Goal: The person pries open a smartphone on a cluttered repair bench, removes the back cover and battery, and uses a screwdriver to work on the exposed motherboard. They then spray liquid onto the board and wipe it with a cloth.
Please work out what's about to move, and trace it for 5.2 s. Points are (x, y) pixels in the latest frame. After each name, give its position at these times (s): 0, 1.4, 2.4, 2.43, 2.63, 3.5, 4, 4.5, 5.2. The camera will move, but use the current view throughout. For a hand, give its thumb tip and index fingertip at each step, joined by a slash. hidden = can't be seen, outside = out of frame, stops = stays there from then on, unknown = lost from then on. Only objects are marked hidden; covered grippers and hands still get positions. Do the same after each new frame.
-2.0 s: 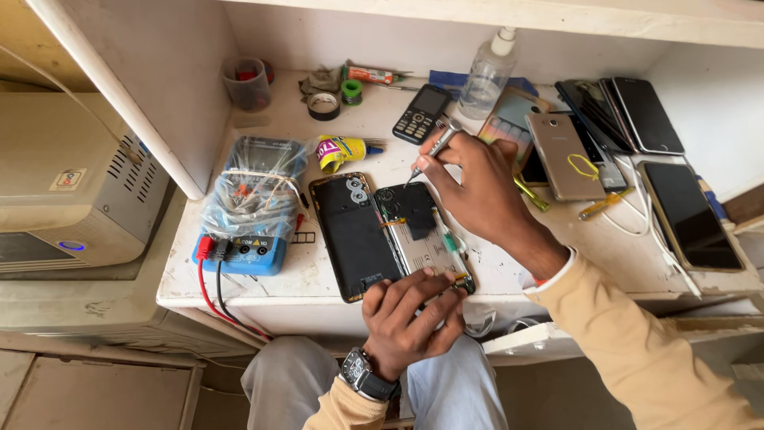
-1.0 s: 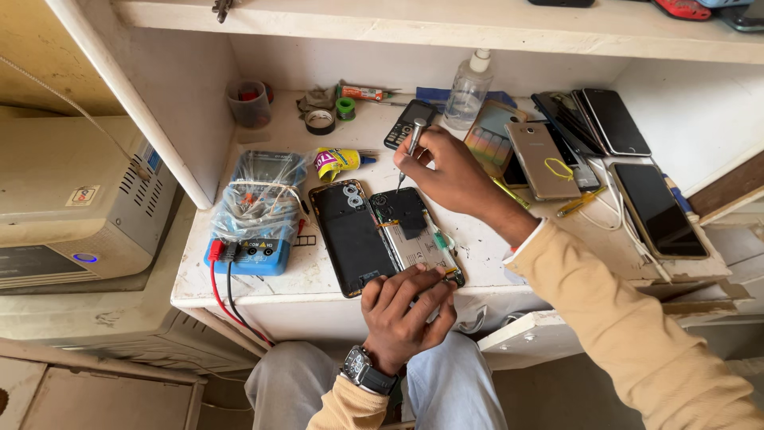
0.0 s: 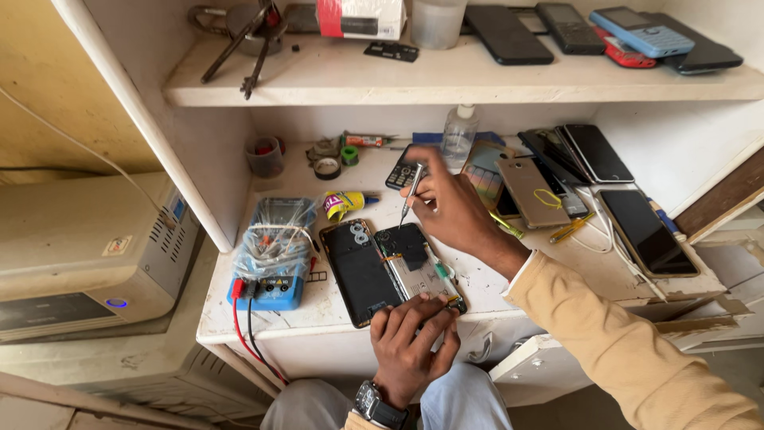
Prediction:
silver precision screwdriver: (411, 191) (407, 208) (402, 211) (401, 211) (403, 210) (410, 208) (412, 208) (407, 209) (406, 212)
right hand: (409, 199)/(410, 152) (416, 203)/(413, 198) (411, 202)/(383, 200) (409, 203)/(381, 201) (392, 210)/(380, 200) (409, 214)/(384, 188) (408, 204)/(389, 185) (416, 200)/(388, 196) (411, 210)/(415, 200)

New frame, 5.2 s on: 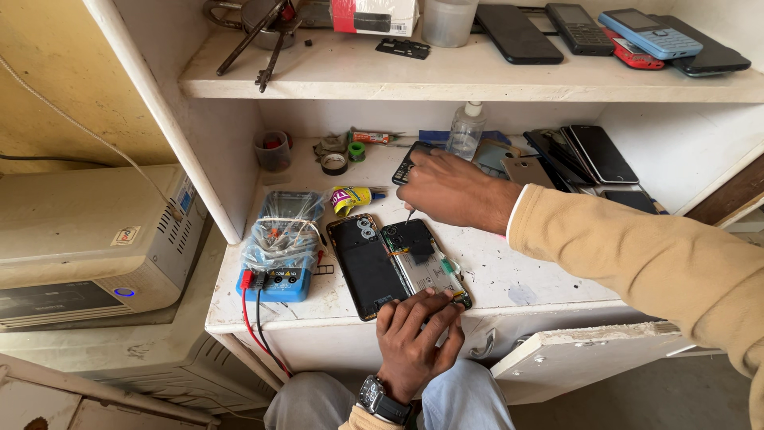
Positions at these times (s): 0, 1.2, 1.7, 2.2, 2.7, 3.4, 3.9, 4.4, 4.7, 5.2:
silver precision screwdriver: (411, 211) (411, 212) hidden hidden hidden (437, 197) (419, 229) (421, 229) (428, 228) (437, 217)
right hand: (416, 210)/(420, 200) (412, 204)/(393, 203) (412, 213)/(393, 204) (412, 215)/(400, 205) (409, 212)/(408, 201) (431, 213)/(430, 198) (408, 249)/(413, 224) (408, 249)/(415, 222) (409, 245)/(417, 220) (427, 243)/(419, 225)

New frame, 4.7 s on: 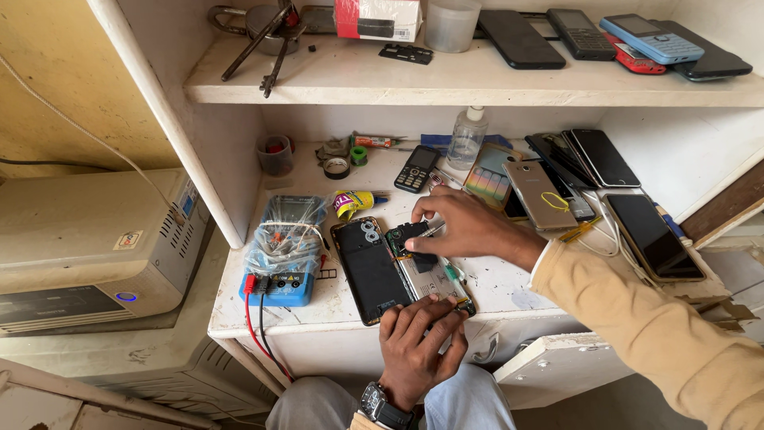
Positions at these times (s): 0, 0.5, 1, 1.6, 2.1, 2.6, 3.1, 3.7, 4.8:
silver precision screwdriver: (430, 232) (439, 221) (456, 209) (526, 236) (557, 237) (605, 242) (577, 247) (510, 268) (494, 271)
black motherboard shield: (413, 242) (414, 245) (434, 229) (503, 237) (539, 235) (574, 224) (533, 221) stops
right hand: (411, 249)/(419, 224) (429, 247)/(421, 228) (451, 223)/(443, 213) (518, 246)/(518, 232) (543, 239)/(545, 226) (585, 243)/(592, 237) (557, 243)/(558, 234) (514, 271)/(496, 257) (486, 278)/(482, 266)

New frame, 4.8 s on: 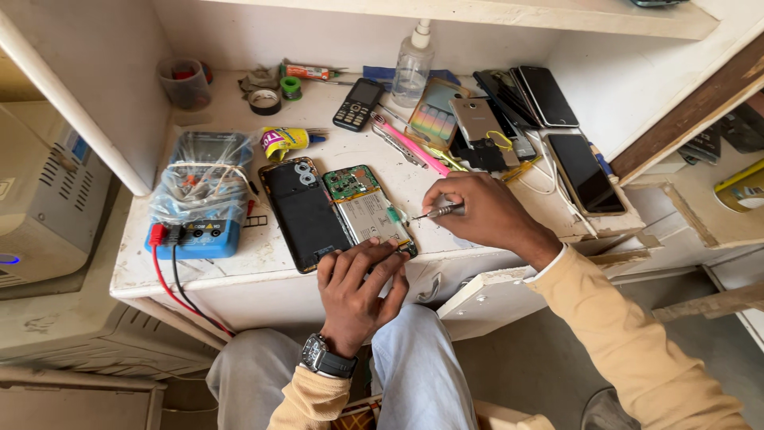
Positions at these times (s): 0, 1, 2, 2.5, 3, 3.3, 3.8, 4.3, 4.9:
silver precision screwdriver: (442, 211) (463, 210) (462, 225) (462, 225) (463, 225) (463, 224) (462, 223) (465, 225) (472, 208)
opened smartphone with exposed board and battery: (369, 214) (367, 213) (357, 222) stops
black phone back cover: (304, 214) (304, 214) (304, 214) (305, 221) (298, 223) (312, 216) (299, 216) (291, 224) (290, 226)
left hand: (397, 267)/(401, 255) (394, 266)/(400, 253) (331, 210)/(317, 185) (323, 200)/(318, 194) (311, 193)/(307, 190) (321, 188)/(317, 184) (338, 210)/(315, 168) (322, 210)/(317, 177) (331, 204)/(324, 160)
right hand: (434, 218)/(430, 207) (453, 205)/(450, 195) (437, 203)/(456, 209) (438, 201)/(454, 209) (441, 201)/(456, 208) (440, 200)/(456, 208) (441, 199)/(458, 207) (443, 200)/(460, 209) (453, 197)/(467, 194)

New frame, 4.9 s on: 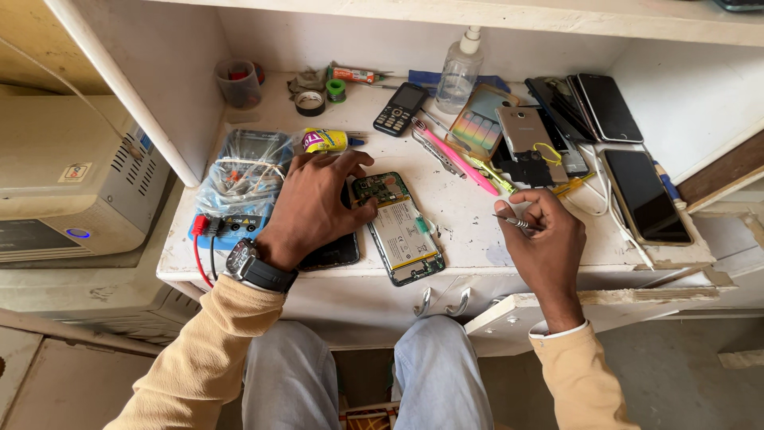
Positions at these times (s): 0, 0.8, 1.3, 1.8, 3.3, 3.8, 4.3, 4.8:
silver precision screwdriver: (518, 222) (516, 221) (515, 220) (448, 198) (428, 209) (429, 208) (422, 206) (459, 192)
opened smartphone with exposed board and battery: (398, 228) (399, 226) (399, 224) (407, 225) (413, 228) (413, 228) (412, 229) (406, 228)
black phone back cover: (328, 227) (328, 221) (335, 215) (334, 213) (341, 212) stops
left hand: (371, 207)/(367, 163) (349, 177)/(352, 180) (356, 192)/(355, 175) (366, 192)/(361, 175) (383, 201)/(382, 194) (381, 199)/(383, 193) (379, 199)/(382, 192) (339, 177)/(339, 169)
right hand: (498, 209)/(513, 207) (499, 204)/(511, 206) (498, 204)/(510, 204) (449, 206)/(453, 187) (434, 214)/(431, 202) (434, 213)/(431, 200) (428, 213)/(429, 198) (455, 198)/(457, 183)

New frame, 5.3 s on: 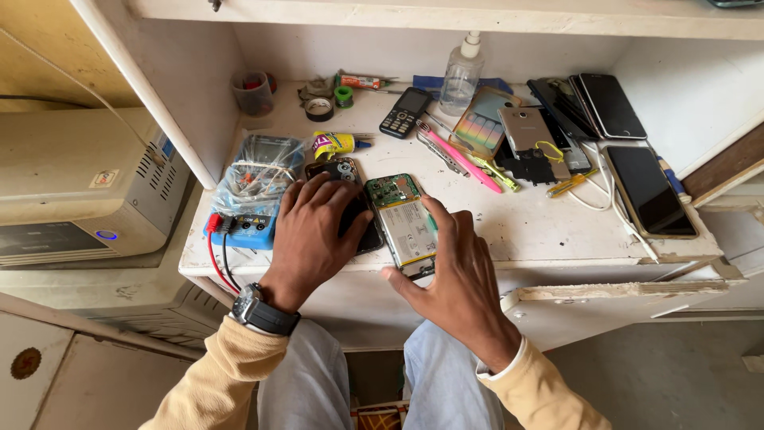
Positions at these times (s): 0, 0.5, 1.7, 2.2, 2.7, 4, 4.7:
silver precision screwdriver: hidden hidden (396, 358) (536, 300) (674, 152) (428, 216) (397, 197)
opened smartphone with exposed board and battery: (407, 226) (411, 222) (417, 226) (417, 226) (417, 226) (407, 222) (369, 179)
black phone back cover: (345, 208) (342, 190) (348, 264) (444, 236) (589, 142) (579, 155) (579, 155)
left hand: (370, 212)/(358, 178) (362, 187)/(357, 151) (349, 301)/(357, 302) (423, 319)/(428, 304) outside/(493, 393) (359, 187)/(349, 170) (333, 167)/(390, 153)
right hand: (386, 276)/(433, 194) (395, 266)/(444, 191) (368, 344)/(382, 307) (488, 291)/(484, 306) (624, 161)/(628, 180) (402, 250)/(444, 179) (369, 224)/(406, 162)

